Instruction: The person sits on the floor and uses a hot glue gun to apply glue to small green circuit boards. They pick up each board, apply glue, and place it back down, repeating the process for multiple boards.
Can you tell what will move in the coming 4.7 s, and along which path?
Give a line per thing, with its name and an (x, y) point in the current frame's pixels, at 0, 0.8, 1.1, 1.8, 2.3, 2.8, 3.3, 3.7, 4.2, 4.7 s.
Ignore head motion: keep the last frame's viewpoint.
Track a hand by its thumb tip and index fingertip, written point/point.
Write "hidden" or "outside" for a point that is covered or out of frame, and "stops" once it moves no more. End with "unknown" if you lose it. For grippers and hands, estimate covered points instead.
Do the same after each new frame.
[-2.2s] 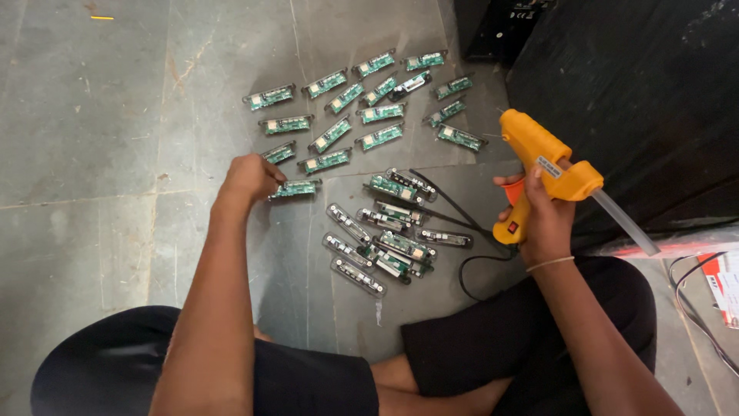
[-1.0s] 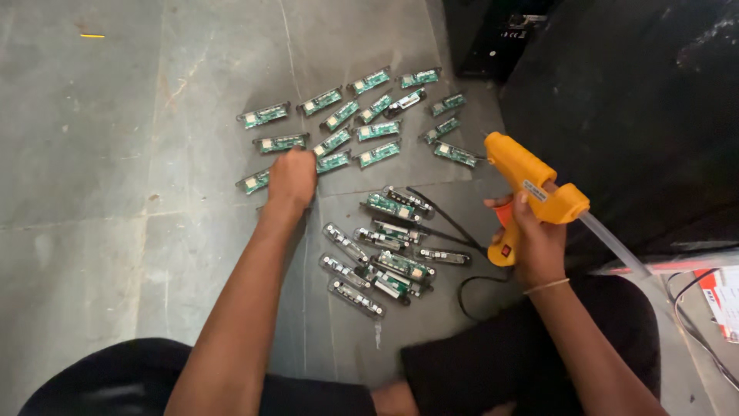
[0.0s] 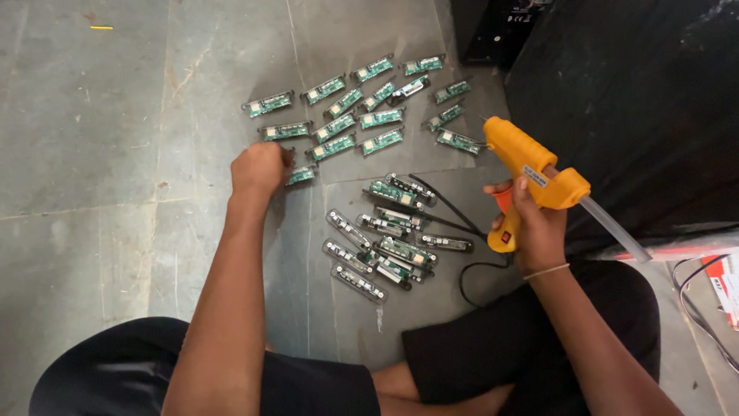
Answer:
yellow hot glue gun: (531, 169) (521, 168) (520, 171) (520, 170) (520, 170) (521, 178) (533, 186) (537, 181) (545, 177) (548, 175)
green circuit board module: (348, 230) (348, 230) (354, 229) (354, 185) (360, 182) (441, 201) (454, 211) (456, 212) (463, 209) (463, 209)
left hand: (284, 167)/(288, 163) (322, 214)/(347, 204) (333, 216)/(348, 210) (347, 182)/(355, 170) (349, 175)/(359, 169) (428, 195)/(429, 173) (428, 204)/(429, 177) (427, 203)/(429, 180) (436, 204)/(441, 174) (433, 205)/(441, 180)
right hand: (519, 178)/(523, 160) (510, 180)/(512, 162) (508, 182)/(510, 163) (509, 181)/(510, 166) (507, 181)/(512, 163) (476, 223)/(482, 195) (472, 231)/(489, 197) (476, 226)/(491, 193) (487, 226)/(495, 194) (489, 222)/(498, 191)

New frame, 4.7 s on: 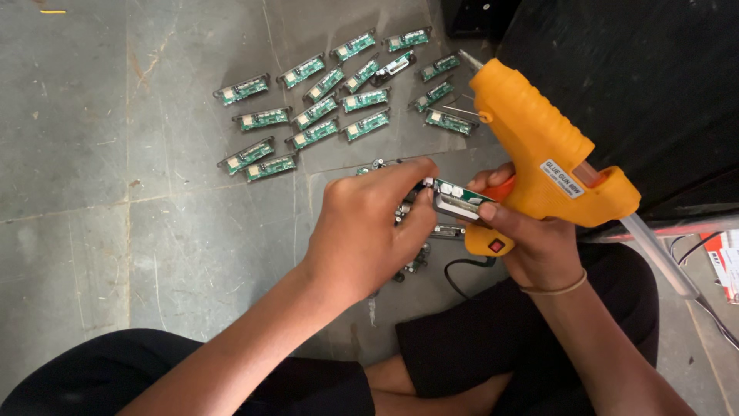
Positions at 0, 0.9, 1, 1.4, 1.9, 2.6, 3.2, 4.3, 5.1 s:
yellow hot glue gun: (548, 157) (557, 151) (541, 155) (527, 145) (525, 156) (522, 156) (524, 156) (469, 192) (469, 192)
green circuit board module: (457, 199) (454, 177) (466, 178) (498, 179) (446, 167) (410, 181) (438, 182) (385, 137) (398, 138)
left hand: (424, 195)/(432, 168) (432, 191)/(433, 132) (444, 195)/(449, 132) (461, 204)/(455, 102) (440, 178)/(417, 79) (411, 150)/(438, 121) (412, 155)/(421, 124) (364, 145)/(372, 138) (378, 146)/(384, 135)
right hand: (485, 210)/(494, 176) (500, 203)/(506, 171) (492, 202)/(494, 171) (490, 201)/(495, 171) (483, 198)/(488, 171) (482, 199)/(485, 174) (485, 199)/(488, 173) (448, 226)/(448, 209) (444, 224)/(449, 220)

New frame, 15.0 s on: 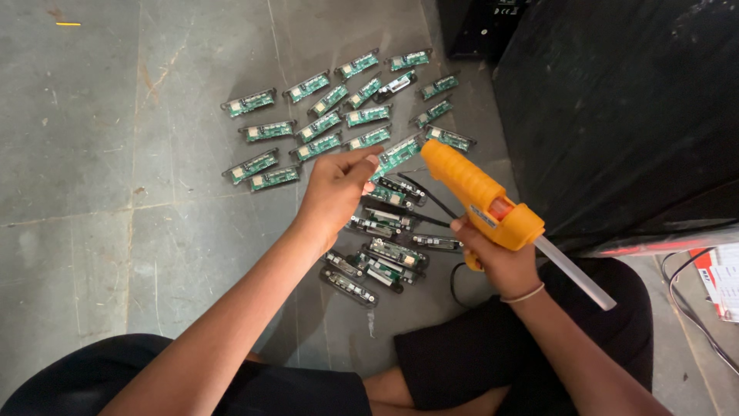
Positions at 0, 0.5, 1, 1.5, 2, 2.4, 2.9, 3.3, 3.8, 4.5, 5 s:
yellow hot glue gun: (482, 199) (477, 201) (467, 209) (465, 211) (482, 200) (482, 202) stops
green circuit board module: (396, 155) (394, 155) (398, 156) (397, 154) (394, 157) (391, 158) (389, 161) (386, 158) (380, 152) stops
left hand: (376, 159)/(385, 151) (375, 159)/(384, 150) (378, 161)/(386, 150) (377, 158)/(385, 149) (375, 159)/(385, 153) (369, 159)/(382, 152) (367, 162)/(379, 153) (363, 160)/(375, 152) (358, 156)/(370, 146) stops
right hand: (454, 229)/(463, 222) (451, 231)/(460, 225) (444, 240)/(451, 235) (441, 241)/(450, 235) (455, 229)/(464, 221) (458, 232)/(468, 219) (460, 232)/(469, 217) (461, 233)/(470, 223) stops

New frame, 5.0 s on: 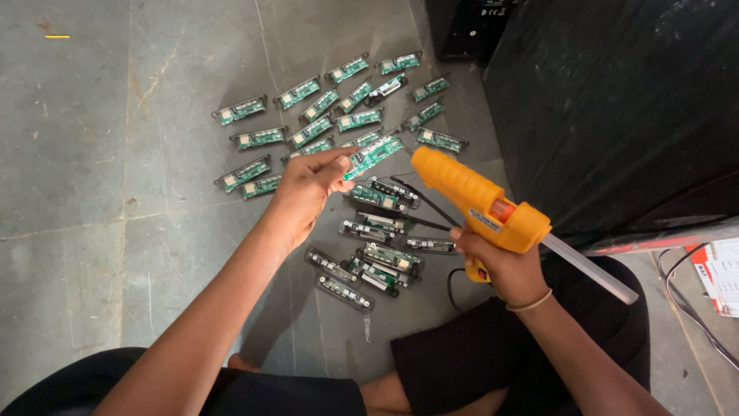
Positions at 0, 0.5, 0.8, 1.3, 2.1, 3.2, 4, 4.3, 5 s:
yellow hot glue gun: (480, 203) (484, 202) (485, 202) (487, 201) (464, 216) (459, 222) (464, 220) (469, 217) (479, 208)
green circuit board module: (372, 156) (379, 156) (379, 157) (379, 159) (347, 139) stops
left hand: (347, 160)/(360, 152) (353, 164)/(367, 164) (354, 162)/(370, 165) (353, 164)/(370, 162) (356, 161)/(356, 154) (363, 161)/(364, 160) (364, 162)/(360, 162) (364, 163)/(361, 162) (365, 171)/(365, 162)
right hand: (453, 235)/(464, 228) (457, 235)/(464, 228) (457, 233)/(465, 229) (457, 232)/(466, 229) (443, 250)/(436, 233) (438, 252)/(443, 247) (441, 250)/(449, 249) (444, 250)/(452, 245) (457, 241)/(451, 231)

